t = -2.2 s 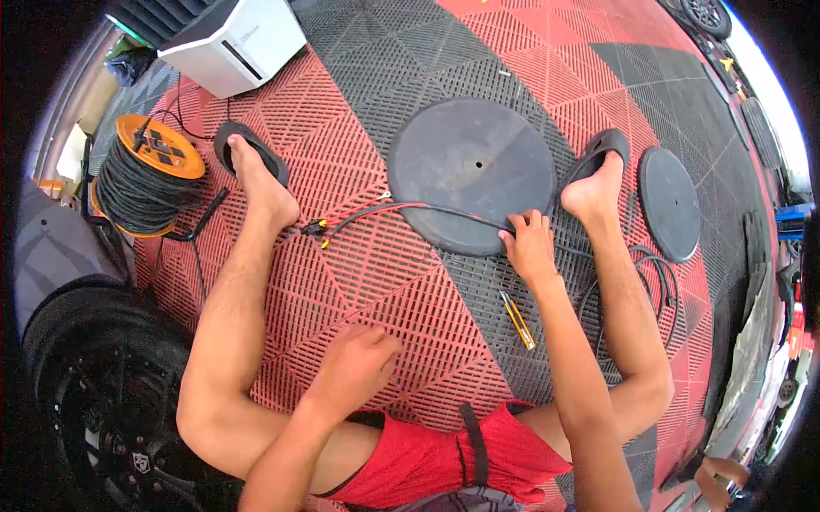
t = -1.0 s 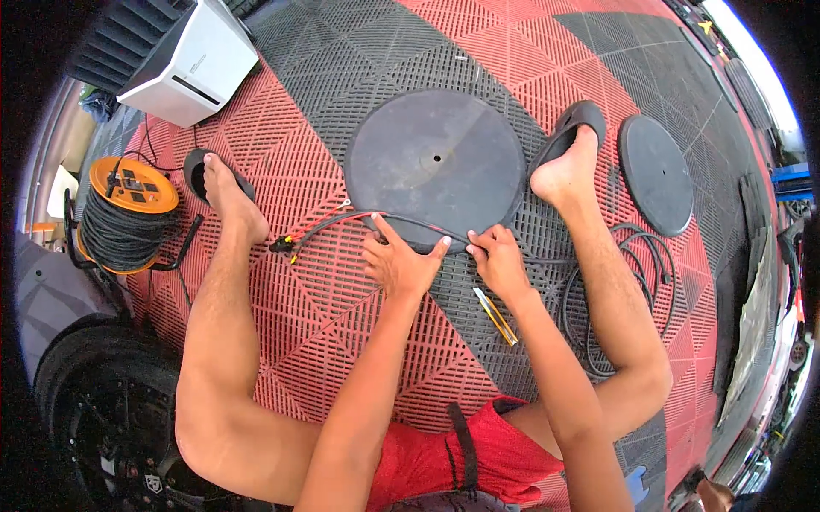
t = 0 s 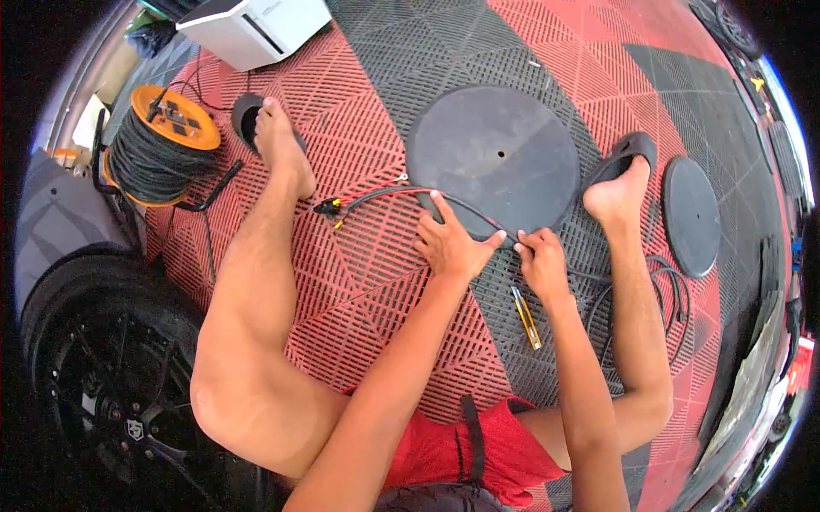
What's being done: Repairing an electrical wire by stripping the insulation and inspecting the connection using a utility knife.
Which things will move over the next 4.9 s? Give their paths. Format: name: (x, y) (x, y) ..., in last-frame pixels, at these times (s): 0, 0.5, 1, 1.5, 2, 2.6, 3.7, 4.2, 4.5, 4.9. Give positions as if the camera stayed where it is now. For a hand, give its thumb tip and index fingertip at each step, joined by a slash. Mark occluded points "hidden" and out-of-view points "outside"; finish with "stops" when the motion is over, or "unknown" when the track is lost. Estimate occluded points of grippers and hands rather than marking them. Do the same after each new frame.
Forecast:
black cable with red wire and yellow terminals: (493, 224) (490, 220) (491, 221) (493, 223) (494, 223) (495, 226) (520, 237) (524, 238) (525, 240) (528, 227)
left hand: (497, 236)/(427, 195) (425, 206)/(344, 207) (437, 205)/(350, 208) (434, 201)/(348, 211) (436, 198)/(347, 212) (431, 207)/(343, 204) (487, 245)/(414, 199) (497, 246)/(428, 195) (503, 240)/(429, 193) (506, 237)/(429, 194)
right hand: (520, 246)/(520, 236) (521, 245)/(522, 236) (520, 247)/(523, 235) (521, 246)/(522, 236) (520, 246)/(520, 235) (516, 246)/(515, 236) (554, 264)/(557, 254) (551, 270)/(559, 256) (545, 278)/(557, 256) (553, 280)/(566, 255)

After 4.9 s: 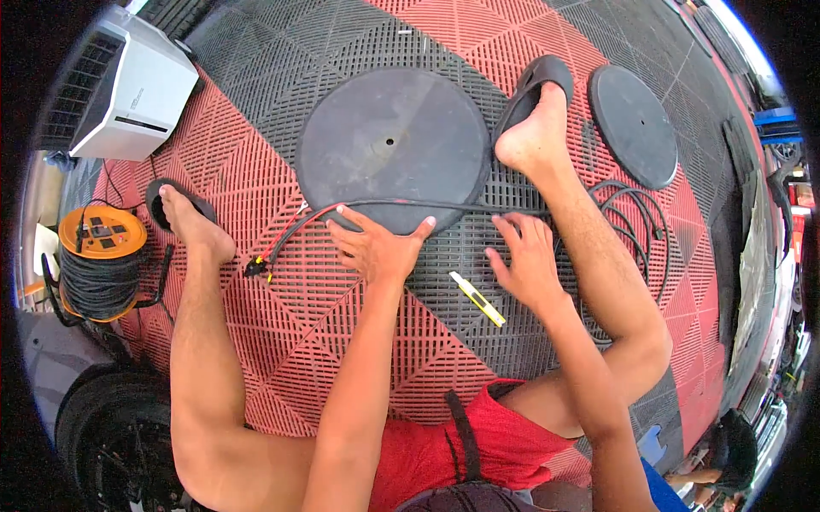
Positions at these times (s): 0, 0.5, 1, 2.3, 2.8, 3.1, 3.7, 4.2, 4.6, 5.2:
black cable with red wire and yellow terminals: (448, 205) (442, 196) (435, 205) (441, 216) (423, 216) (422, 214) (426, 210) (429, 209) (440, 215) (431, 213)
left hand: (429, 222)/(335, 211) (418, 231)/(403, 190) (420, 257)/(409, 203) (422, 270)/(416, 219) (421, 271)/(418, 222) (422, 272)/(416, 220) (427, 264)/(422, 208) (418, 272)/(421, 214) stops
right hand: (492, 251)/(497, 221) (468, 215)/(468, 202) (457, 216)/(457, 208) (463, 222)/(466, 213) (429, 221)/(432, 215) (429, 216)/(432, 214) (433, 210)/(442, 208) (431, 207)/(441, 208) (440, 205)/(450, 204) (433, 210)/(442, 207)

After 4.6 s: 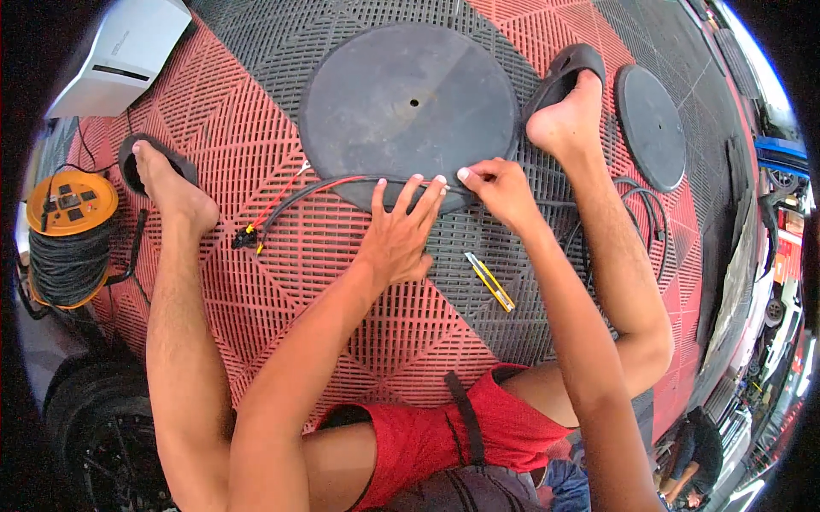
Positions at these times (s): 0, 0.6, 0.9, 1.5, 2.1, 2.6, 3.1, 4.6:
yellow utility knife: (489, 282) (489, 282) (489, 282) (489, 273) (491, 222) (484, 193) (472, 194) (488, 198)
right hand: (456, 179)/(464, 178) (448, 183)/(456, 181) (451, 181)/(458, 181) (482, 280)/(492, 266) (484, 231)/(492, 221) (486, 200)/(484, 190) (491, 216)/(485, 202) (491, 201)/(490, 194)

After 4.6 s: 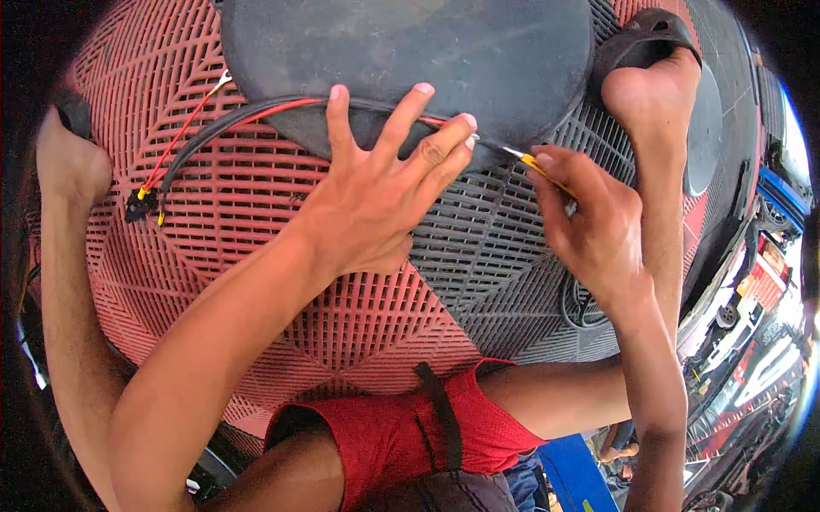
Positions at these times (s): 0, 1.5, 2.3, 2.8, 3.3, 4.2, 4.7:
yellow utility knife: (547, 175) (554, 174) (536, 170) (519, 160) (545, 178) (525, 166) (535, 175)
right hand: (541, 175)/(547, 166) (542, 172)/(552, 161) (524, 172)/(544, 173) (529, 180)/(538, 182) (531, 176)/(546, 179) (534, 184)/(543, 187) (524, 176)/(544, 178)

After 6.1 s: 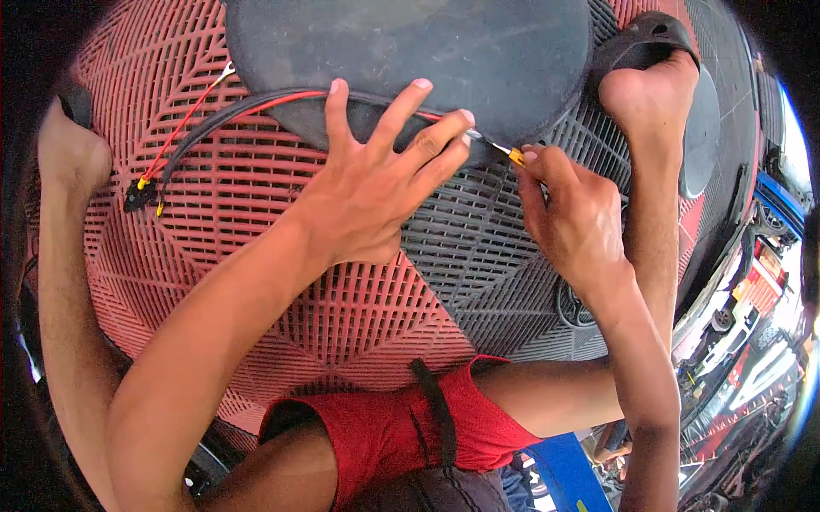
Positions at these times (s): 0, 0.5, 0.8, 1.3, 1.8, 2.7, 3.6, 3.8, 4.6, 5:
black cable with red wire and yellow terminals: (486, 138) (486, 141) (485, 138) (479, 133) (469, 131) (473, 132) (470, 136) (472, 133) (484, 142) (489, 145)
yellow utility knife: (523, 160) (534, 170) (562, 176) (473, 260) (473, 260) (473, 260) (473, 260) (473, 260) (480, 260) (529, 215)
left hand: (392, 223)/(456, 146) (392, 222)/(454, 146) (390, 217)/(453, 139) (416, 213)/(460, 124) (421, 221)/(448, 135) (429, 219)/(456, 127) (421, 221)/(448, 133) (422, 222)/(449, 131) (417, 235)/(465, 138) (421, 231)/(469, 142)
right hand: (523, 172)/(542, 178) (537, 177)/(548, 178) (540, 174)/(554, 171) (507, 193)/(519, 183) (489, 146)/(493, 133) (490, 148)/(493, 143) (488, 149)/(489, 145) (490, 148)/(491, 146) (471, 256)/(491, 249) (522, 220)/(538, 218)

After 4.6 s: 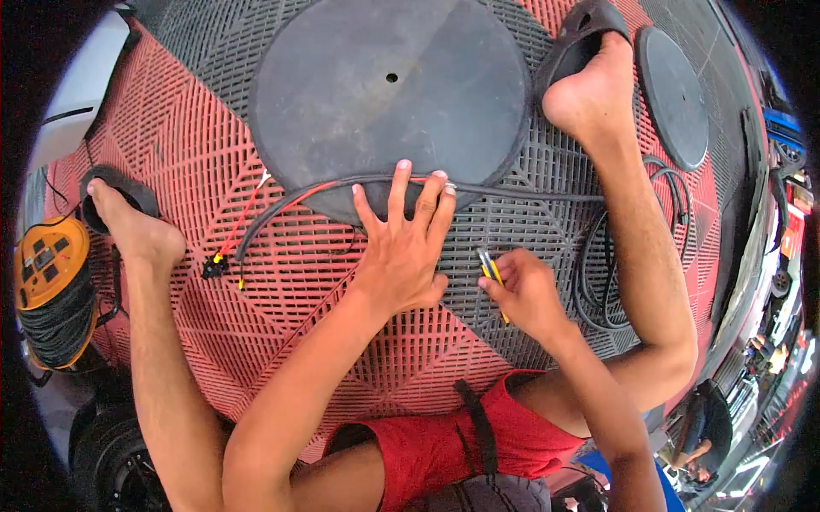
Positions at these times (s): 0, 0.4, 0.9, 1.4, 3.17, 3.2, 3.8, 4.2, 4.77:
yellow utility knife: (495, 284) (515, 236) (504, 198) (499, 197) (509, 185) (508, 184) (499, 190) (500, 183) (506, 196)
right hand: (486, 282)/(502, 273) (510, 242)/(523, 237) (501, 204)/(505, 190) (503, 205)/(501, 189) (471, 181)/(498, 182) (469, 181)/(496, 183) (465, 188)/(475, 185) (471, 184)/(479, 188) (503, 206)/(501, 187)

